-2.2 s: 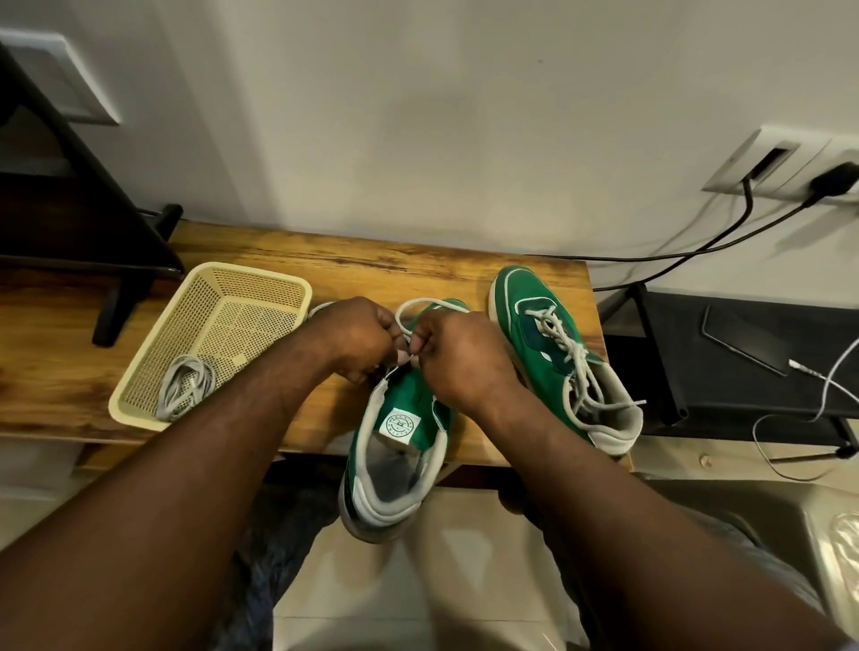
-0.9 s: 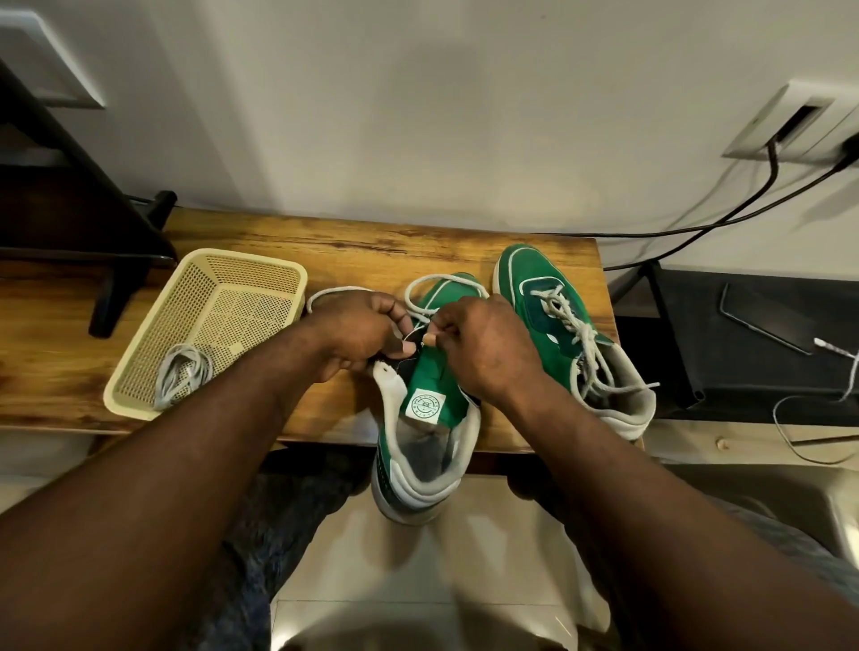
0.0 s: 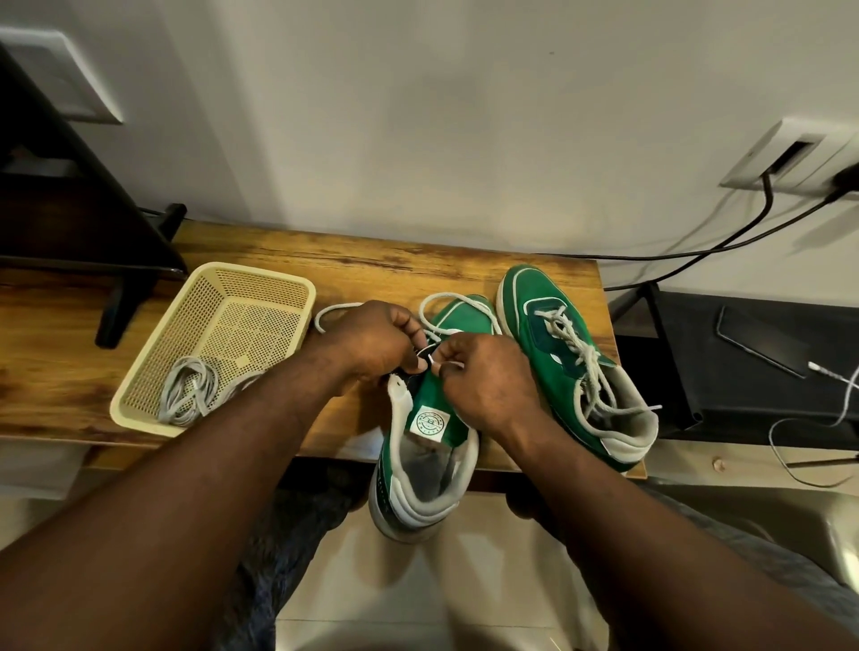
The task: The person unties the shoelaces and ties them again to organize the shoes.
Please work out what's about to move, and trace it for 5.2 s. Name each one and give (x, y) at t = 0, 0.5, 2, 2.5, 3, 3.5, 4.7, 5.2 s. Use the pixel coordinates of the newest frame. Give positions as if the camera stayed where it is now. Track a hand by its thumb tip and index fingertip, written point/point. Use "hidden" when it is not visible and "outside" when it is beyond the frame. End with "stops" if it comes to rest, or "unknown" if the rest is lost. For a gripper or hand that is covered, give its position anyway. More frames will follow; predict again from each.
left hand: (419, 369)/(424, 353) (427, 379)/(430, 355) (437, 370)/(429, 368) (429, 362)/(428, 363) (425, 361)/(426, 362) (428, 358)/(427, 361) (463, 381)/(435, 362) (412, 374)/(428, 361)
right hand: (443, 366)/(430, 362) (445, 365)/(433, 368) (446, 369)/(436, 367) (447, 366)/(438, 366) (448, 361)/(439, 356) (452, 358)/(447, 346) (457, 340)/(453, 339) (442, 360)/(437, 362)

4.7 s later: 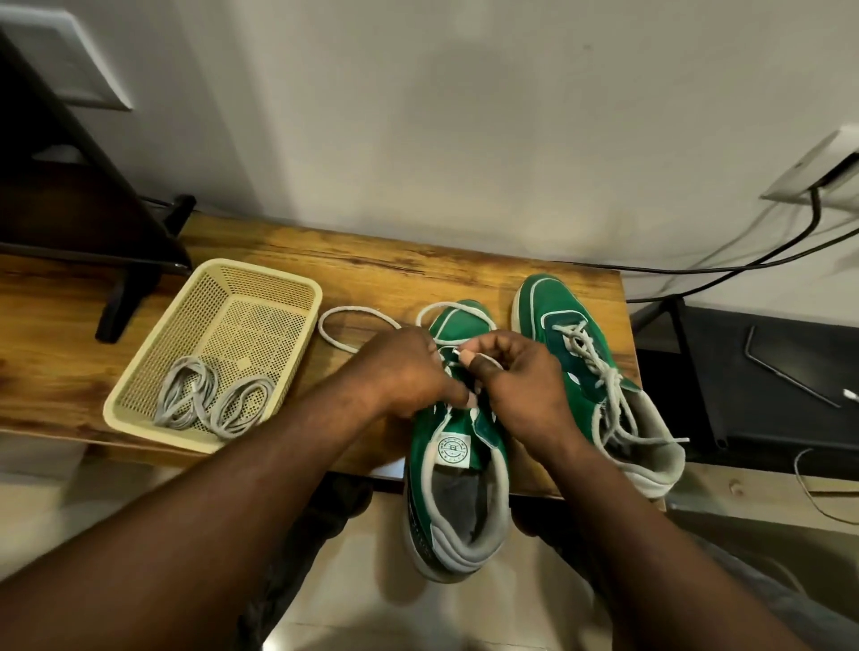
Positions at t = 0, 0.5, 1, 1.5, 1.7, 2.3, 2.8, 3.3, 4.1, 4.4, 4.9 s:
green sneaker with white trim: (455, 438) (442, 439) (436, 439) (432, 438) (440, 440) (446, 441) (444, 441) (437, 436) (447, 440) stops
left hand: (473, 399)/(444, 376) (419, 388)/(437, 375) (416, 388)/(426, 374) (430, 372)/(431, 370) (438, 380)/(429, 375) (438, 396)/(434, 388) (425, 376)/(428, 382) (423, 361)/(425, 376) (421, 382)/(428, 378) (431, 372)/(427, 388) (427, 374)/(424, 379)
right hand: (468, 354)/(464, 353) (452, 374)/(447, 377) (456, 380)/(450, 376) (453, 386)/(449, 383) (462, 389)/(449, 384) (457, 386)/(454, 386) (447, 380)/(448, 388) (450, 373)/(449, 384) (442, 376)/(449, 380) (435, 378)/(446, 380) (450, 381)/(450, 377)

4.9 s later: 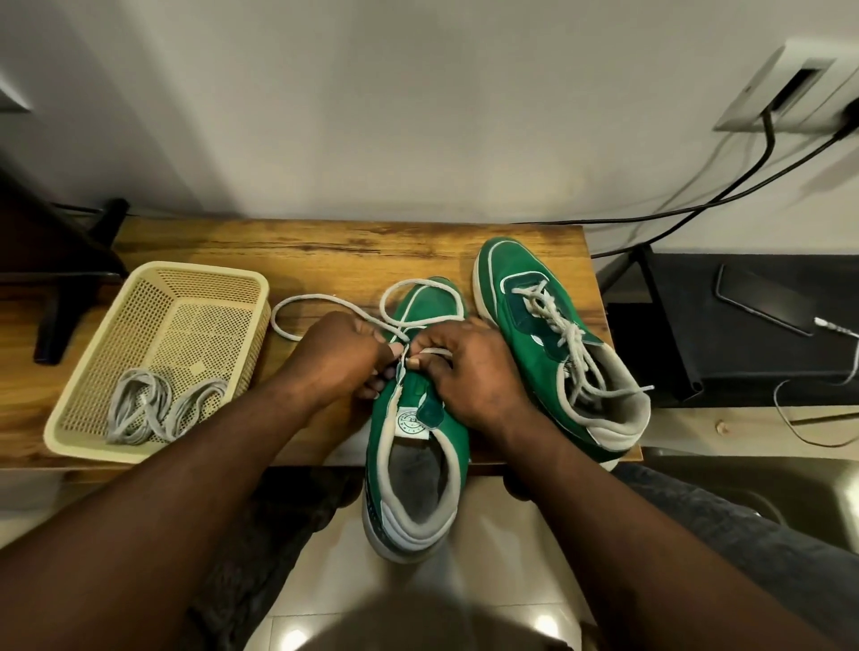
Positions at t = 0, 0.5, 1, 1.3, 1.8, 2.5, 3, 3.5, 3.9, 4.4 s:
green sneaker with white trim: (415, 416) (413, 417) (401, 419) (393, 421) (409, 418) (414, 407) (416, 406) (413, 404) stops
light gray shoelace: (396, 326) (393, 323) (388, 316) (376, 321) (386, 329) (333, 336) (401, 342) (357, 349) (373, 366) (368, 359)
left hand: (388, 355)/(386, 361) (406, 338)/(390, 359) (384, 336)/(373, 319) (352, 326)/(346, 326) (375, 292)/(380, 305) (331, 238)/(281, 285) (396, 346)/(389, 353) (303, 367)/(300, 374) (382, 320)/(394, 306) (387, 273)/(394, 275)
right hand: (413, 359)/(412, 355) (412, 354)/(421, 352) (391, 370)/(412, 312) (389, 370)/(406, 312) (409, 368)/(440, 290) (401, 356)/(457, 325) (411, 351)/(459, 324) (408, 357)/(464, 325) (406, 359)/(453, 315) (426, 307)/(442, 270)

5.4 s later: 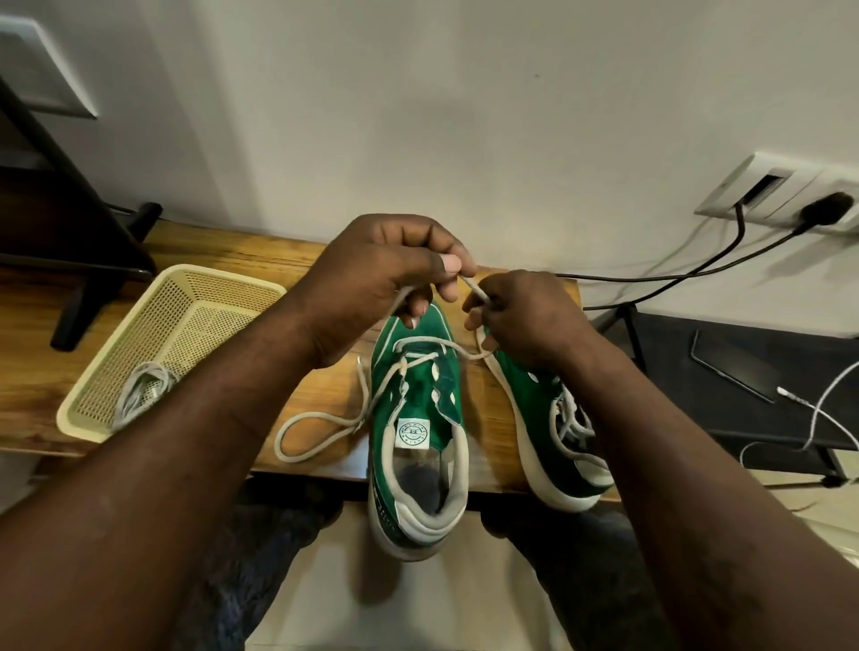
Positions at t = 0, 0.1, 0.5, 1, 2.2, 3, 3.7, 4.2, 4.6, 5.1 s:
green sneaker with white trim: (415, 424) (415, 424) (415, 424) (417, 425) (422, 419) (422, 421) (431, 420) stops
light gray shoelace: (419, 354) (420, 355) (419, 355) (430, 346) (445, 344) (442, 344) (440, 343) (439, 342) (439, 343) (445, 345)
left hand: (444, 263)/(461, 273) (441, 261)/(471, 272) (446, 315)/(437, 318) (420, 352)/(424, 356) (436, 374)/(438, 368) (429, 364)/(435, 363) (432, 357)/(434, 361) (433, 351)/(428, 364) (436, 365)/(434, 368) (425, 366)/(435, 352)
right hand: (482, 307)/(466, 313) (487, 309)/(472, 313) (464, 313)/(472, 279) (425, 384)/(454, 385) (476, 387)/(457, 369) (450, 377)/(455, 362) (466, 382)/(455, 367) (460, 369)/(454, 361) (457, 366)/(456, 363) (456, 364)/(456, 369)

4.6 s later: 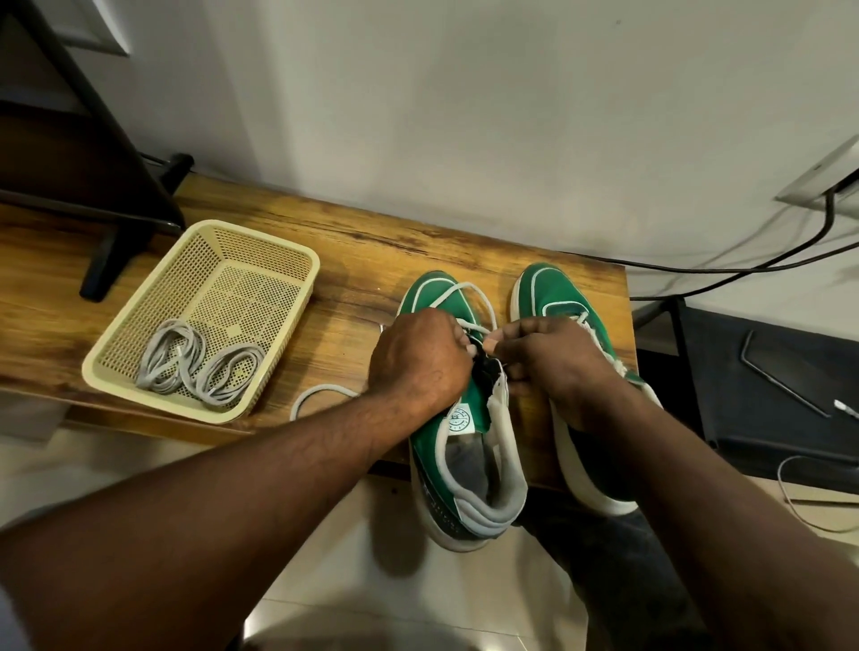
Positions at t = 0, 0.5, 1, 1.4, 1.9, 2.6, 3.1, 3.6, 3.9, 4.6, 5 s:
green sneaker with white trim: (459, 408) (459, 410) (449, 409) (445, 414) (442, 413) (459, 405) (454, 405) (455, 397) stops
light gray shoelace: (475, 323) (482, 327) (474, 326) (479, 319) (481, 310) (470, 327) (469, 321) (487, 323) (487, 332) (481, 326) (531, 329)
left hand: (470, 347)/(468, 350) (458, 347)/(472, 333) (459, 331)/(463, 329) (459, 338)/(472, 328) (474, 353)/(477, 322) (486, 362)/(464, 350) (468, 358)/(466, 353) (482, 348)/(454, 345) (480, 349)/(464, 338) (480, 362)/(469, 353) (485, 357)/(456, 374)
right hand: (493, 349)/(491, 346) (491, 348)/(491, 353) (486, 354)/(482, 354) (489, 354)/(483, 350) (483, 344)/(475, 339) (499, 339)/(491, 344) (479, 333)/(498, 357) (541, 286)/(538, 305) (538, 340)/(561, 373) (496, 331)/(504, 355) (711, 230)/(707, 280)

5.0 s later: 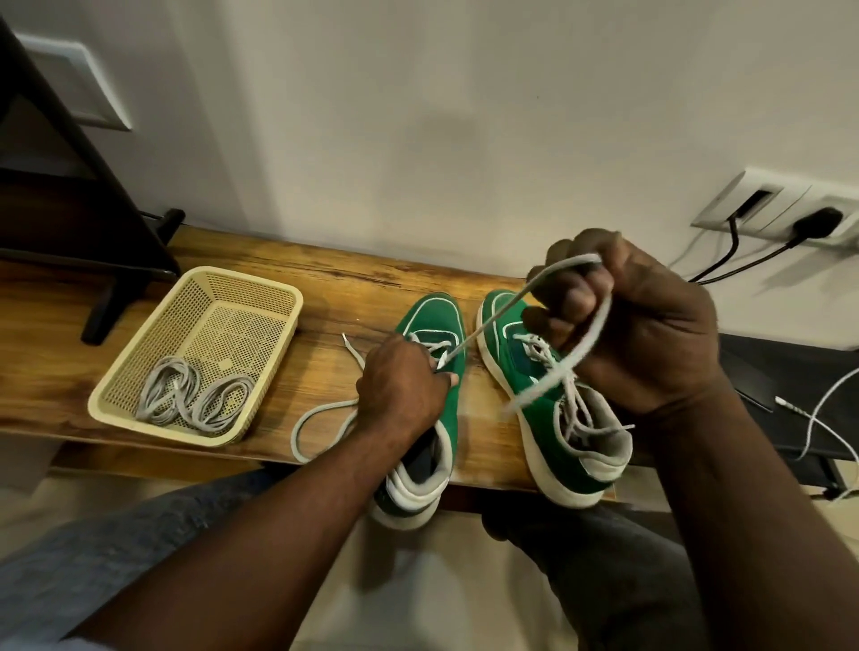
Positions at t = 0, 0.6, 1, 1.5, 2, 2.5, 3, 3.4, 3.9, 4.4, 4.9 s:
green sneaker with white trim: (425, 409) (426, 413) (425, 412) (429, 412) (423, 410) (423, 410) (423, 410) (423, 410) (423, 410) (407, 410) (403, 410)
light gray shoelace: (470, 338) (443, 354) (444, 354) (454, 358) (446, 352) (427, 350) (427, 346) (427, 351) (434, 344) (413, 336) (407, 337)
left hand: (455, 374)/(428, 389) (439, 368)/(435, 367) (458, 376)/(436, 394) (462, 367)/(439, 390) (455, 327)/(469, 322) (450, 261)/(440, 300) (446, 285)/(456, 294) (435, 290)/(439, 218) (422, 385)/(423, 367) (389, 369)/(405, 361) (374, 371)/(388, 365)
right hand: (585, 258)/(589, 293) (438, 353)/(462, 369) (460, 341)/(474, 366) (481, 360)/(490, 392) (484, 286)/(474, 292) (498, 267)/(495, 268) (490, 279)/(472, 282) (493, 269)/(475, 265) (471, 302)/(459, 302) (429, 381)/(419, 383) (429, 383)/(418, 382)

